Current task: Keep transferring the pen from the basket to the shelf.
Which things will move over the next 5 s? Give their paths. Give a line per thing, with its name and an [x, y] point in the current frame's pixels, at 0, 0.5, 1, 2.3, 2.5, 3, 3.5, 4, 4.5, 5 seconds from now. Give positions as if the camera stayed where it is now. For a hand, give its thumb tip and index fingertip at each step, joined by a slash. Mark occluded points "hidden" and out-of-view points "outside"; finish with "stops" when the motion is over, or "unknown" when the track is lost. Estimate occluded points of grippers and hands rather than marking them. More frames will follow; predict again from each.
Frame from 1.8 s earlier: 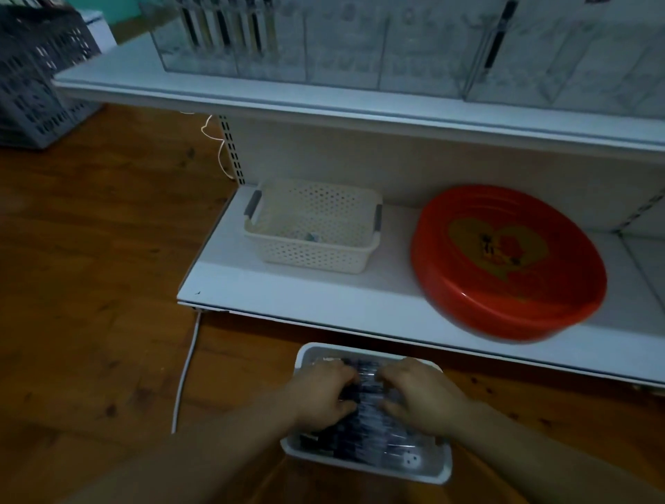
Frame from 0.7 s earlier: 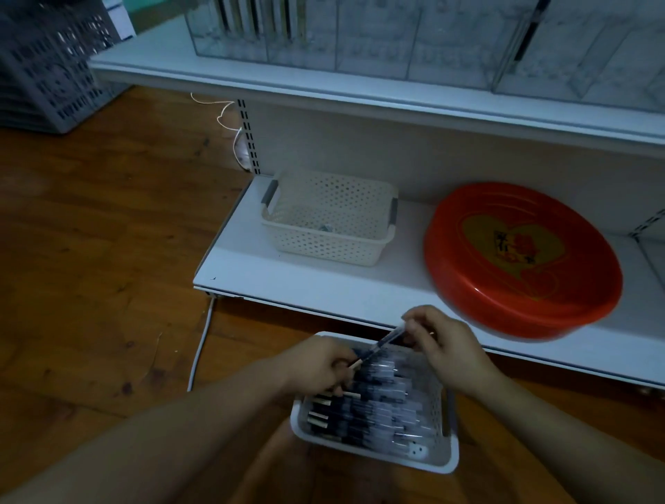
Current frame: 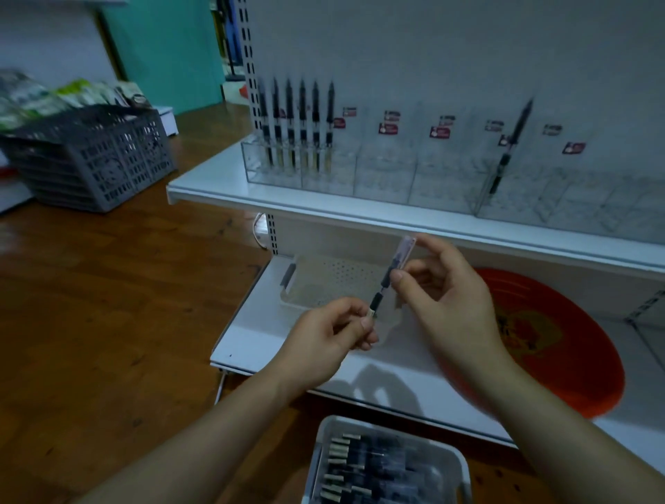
black pen with clear cap: [389, 279] [373, 128] [365, 90] [351, 120] [351, 123] [349, 136] stops
left hand: [364, 320]/[369, 319] [319, 165]/[324, 180] [315, 133]/[265, 133] [318, 137]/[272, 136] [319, 137]/[268, 136] [319, 137]/[269, 139] [312, 123]/[253, 109] [387, 278]/[369, 265] [382, 493]/[377, 459] [351, 493]/[356, 473]
right hand: [394, 273]/[407, 235] [379, 87]/[406, 30] [370, 52]/[385, 8] [348, 85]/[350, 45] [351, 88]/[355, 49] [346, 99]/[346, 65] [359, 96]/[370, 31] [396, 279]/[401, 248] [395, 480]/[385, 442] [394, 503]/[391, 489]

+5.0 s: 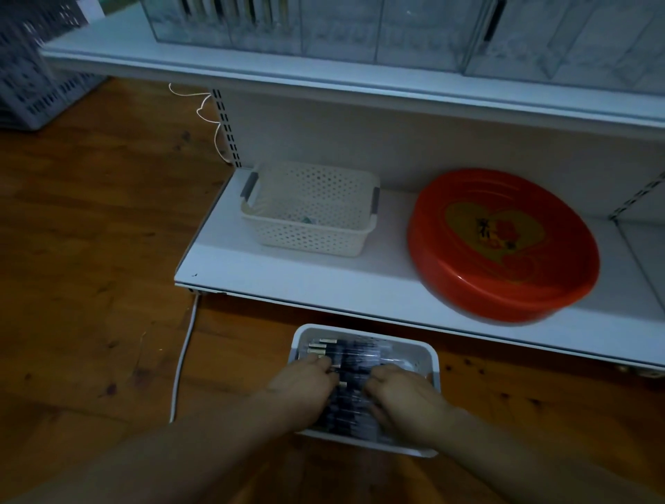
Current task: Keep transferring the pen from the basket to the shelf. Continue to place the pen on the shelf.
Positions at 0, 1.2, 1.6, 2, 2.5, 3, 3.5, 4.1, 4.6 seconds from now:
black pen with clear cap: hidden [356, 95] outside outside outside outside outside stops
left hand: [327, 390]/[332, 373] [328, 162]/[346, 158] outside outside outside outside [302, 110]/[288, 87] [331, 350]/[330, 330] [334, 393]/[345, 367]
right hand: [367, 395]/[365, 384] [357, 58]/[374, 2] outside outside outside outside [321, 102]/[320, 60] [358, 350]/[352, 323] [369, 404]/[363, 383]

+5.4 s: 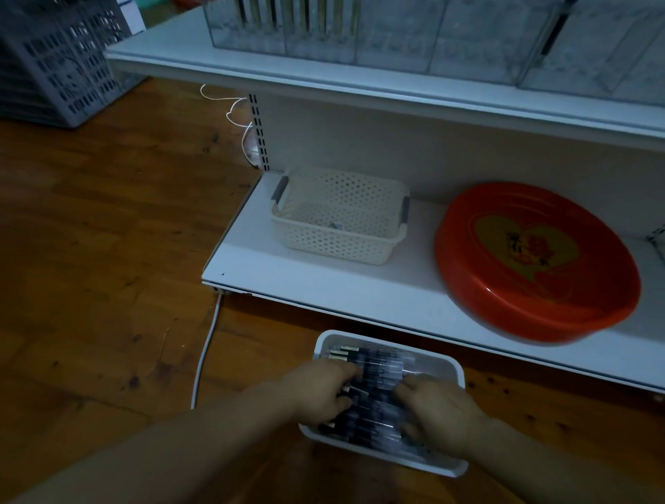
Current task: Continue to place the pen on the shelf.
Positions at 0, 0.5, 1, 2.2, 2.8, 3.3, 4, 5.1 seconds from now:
black pen with clear cap: hidden [372, 383] [367, 364] [361, 86] outside outside outside outside
left hand: [351, 394]/[361, 368] [348, 387]/[360, 369] [364, 371]/[366, 368] [325, 121]/[333, 131] outside outside outside [375, 358]/[375, 342]
right hand: [397, 420]/[398, 398] [389, 381]/[399, 396] [371, 367]/[358, 353] outside outside outside outside [392, 372]/[390, 354]

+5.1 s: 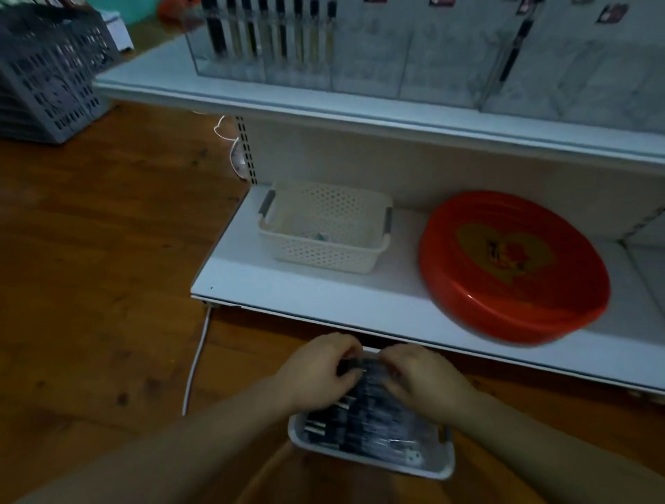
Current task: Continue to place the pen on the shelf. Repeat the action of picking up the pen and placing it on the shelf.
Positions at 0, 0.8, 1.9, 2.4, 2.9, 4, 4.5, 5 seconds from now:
black pen with clear cap: hidden [378, 374] [337, 74] outside outside [233, 5] stops
left hand: [362, 366]/[362, 350] [356, 387]/[365, 378] [253, 89]/[256, 105] outside outside outside [358, 294]/[356, 273] [360, 397]/[365, 372]
right hand: [379, 379]/[377, 361] [390, 369]/[386, 365] outside outside outside [263, 1]/outside [367, 300]/[366, 272] [384, 411]/[387, 392]

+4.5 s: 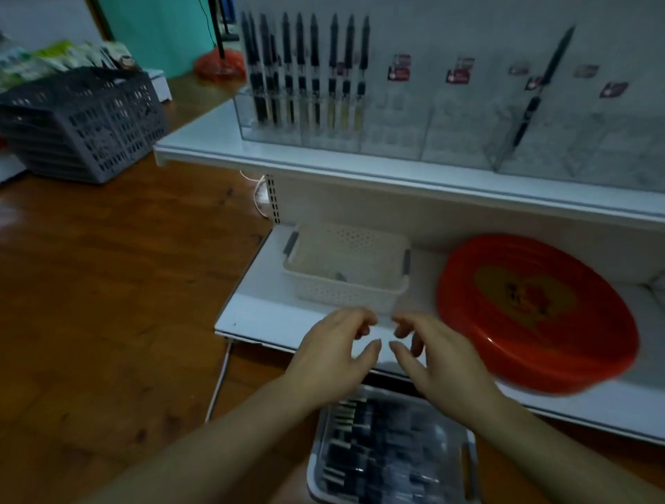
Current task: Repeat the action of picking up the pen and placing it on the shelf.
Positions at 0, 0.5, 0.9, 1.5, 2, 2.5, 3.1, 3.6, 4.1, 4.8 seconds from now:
black pen with clear cap: hidden hidden hidden [395, 403] [394, 302] [359, 192] [315, 12] [292, 64] [293, 77] [286, 86]
left hand: [381, 338]/[378, 317] [382, 446]/[386, 418] [377, 462]/[385, 434] [383, 412]/[382, 384] [369, 330]/[374, 328] [344, 229]/[350, 224] [244, 69]/[227, 53] [263, 76]/[246, 69] [265, 76]/[247, 69] [318, 148]/[296, 119]
right hand: [390, 344]/[389, 316] [406, 463]/[409, 441] [409, 468]/[408, 458] [422, 393]/[413, 386] [424, 283]/[438, 261] [367, 152]/[383, 104] outside [282, 2]/outside [288, 13]/outside [340, 152]/[344, 105]

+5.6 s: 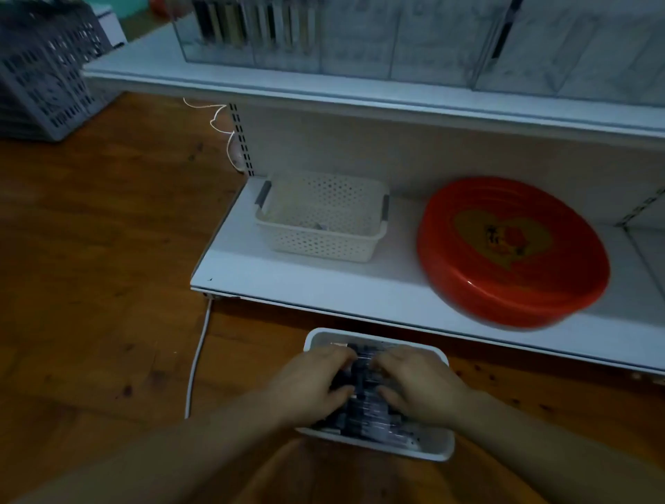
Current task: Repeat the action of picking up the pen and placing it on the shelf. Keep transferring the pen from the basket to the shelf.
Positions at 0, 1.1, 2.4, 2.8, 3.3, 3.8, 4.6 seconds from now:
black pen with clear cap: hidden hidden [366, 221] [339, 2] outside outside outside
left hand: [355, 380]/[358, 350] [347, 381]/[353, 358] [347, 270]/[346, 262] [275, 73]/[277, 91] outside outside outside
right hand: [378, 384]/[375, 366] [390, 399]/[394, 392] [377, 204]/[387, 167] outside outside outside outside

